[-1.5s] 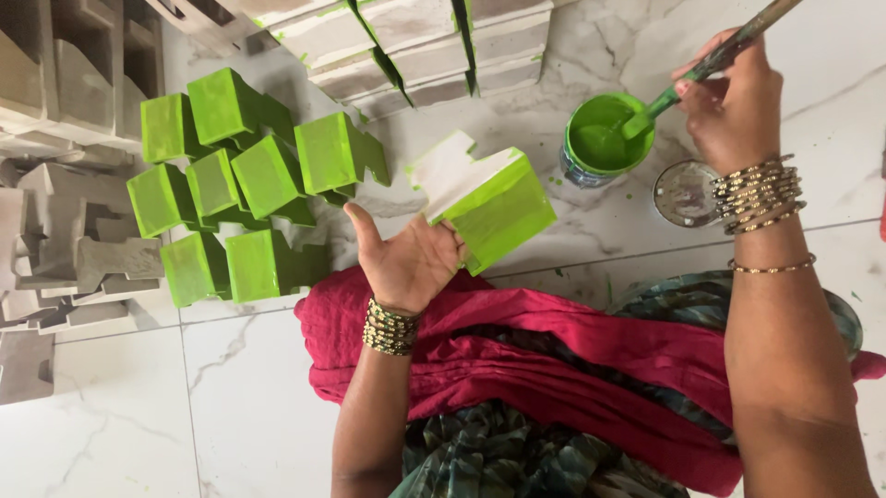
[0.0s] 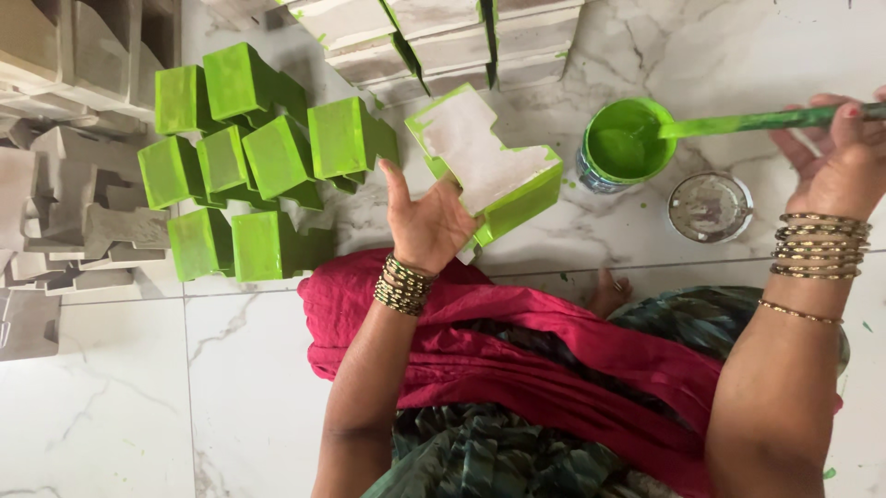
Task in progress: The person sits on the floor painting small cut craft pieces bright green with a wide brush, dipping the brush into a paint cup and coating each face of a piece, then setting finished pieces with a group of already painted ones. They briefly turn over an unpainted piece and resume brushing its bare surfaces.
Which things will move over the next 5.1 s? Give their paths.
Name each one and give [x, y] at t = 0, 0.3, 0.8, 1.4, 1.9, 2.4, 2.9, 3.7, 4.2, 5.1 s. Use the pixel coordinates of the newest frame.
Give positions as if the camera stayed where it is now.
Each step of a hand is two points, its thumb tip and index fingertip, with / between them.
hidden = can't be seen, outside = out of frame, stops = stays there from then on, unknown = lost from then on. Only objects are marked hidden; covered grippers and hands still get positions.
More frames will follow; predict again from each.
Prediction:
partly painted green craft stand: [485, 166] [483, 162] [487, 149] [494, 150] [495, 153] [482, 151] [486, 156] [500, 153] [497, 154] [510, 154]
long green-stained paintbrush: [789, 119] [788, 117] [698, 137] [677, 148] [676, 151] [688, 158] [738, 137] [711, 153] [738, 142] [696, 142]
left hand: [375, 163]/[466, 182] [374, 163]/[459, 174] [413, 177]/[506, 154] [439, 185]/[513, 188] [430, 191]/[509, 160] [424, 189]/[511, 152] [410, 188]/[499, 161] [430, 192]/[520, 155] [428, 200]/[518, 159] [420, 181]/[534, 150]
right hand: [851, 102]/[864, 90] [865, 99]/[857, 96] [774, 117]/[772, 107] [708, 138]/[726, 111] [707, 142]/[725, 116] [729, 145]/[754, 121] [784, 132]/[805, 102] [759, 142]/[775, 125] [795, 129]/[816, 104] [731, 136]/[756, 116]

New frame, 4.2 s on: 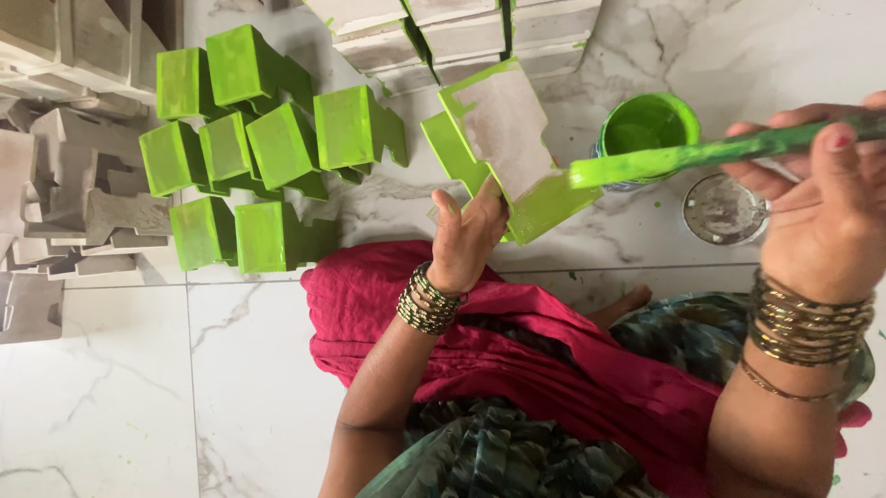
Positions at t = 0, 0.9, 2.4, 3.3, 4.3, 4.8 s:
partly painted green craft stand: [508, 149] [522, 150] [513, 176] [473, 164] [489, 170] [516, 175]
long green-stained paintbrush: [761, 144] [718, 143] [763, 168] [706, 106] [826, 128] [711, 147]
left hand: [436, 196]/[529, 154] [429, 177]/[547, 146] [410, 190]/[531, 179] [357, 182]/[483, 165] [378, 185]/[496, 166] [414, 194]/[524, 175]
right hand: [825, 132]/[848, 106] [756, 138]/[784, 117] [808, 167]/[839, 138] [675, 118]/[686, 107] outside [723, 151]/[747, 131]

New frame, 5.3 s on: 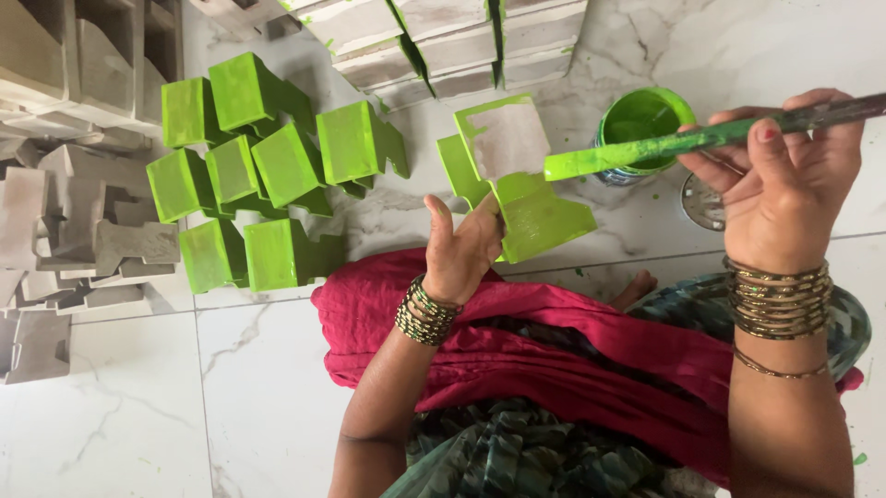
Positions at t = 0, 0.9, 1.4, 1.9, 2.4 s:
partly painted green craft stand: [515, 180] [521, 184] [526, 186] [524, 192] [526, 195]
long green-stained paintbrush: [730, 133] [691, 127] [704, 124] [709, 123] [755, 121]
left hand: [425, 200]/[529, 181] [427, 205]/[535, 182] [427, 205]/[538, 185] [431, 210]/[540, 189] [422, 218]/[539, 192]
right hand: [752, 125]/[780, 114] [704, 123]/[728, 109] [744, 118]/[768, 102] [734, 110]/[771, 94] [776, 115]/[818, 96]

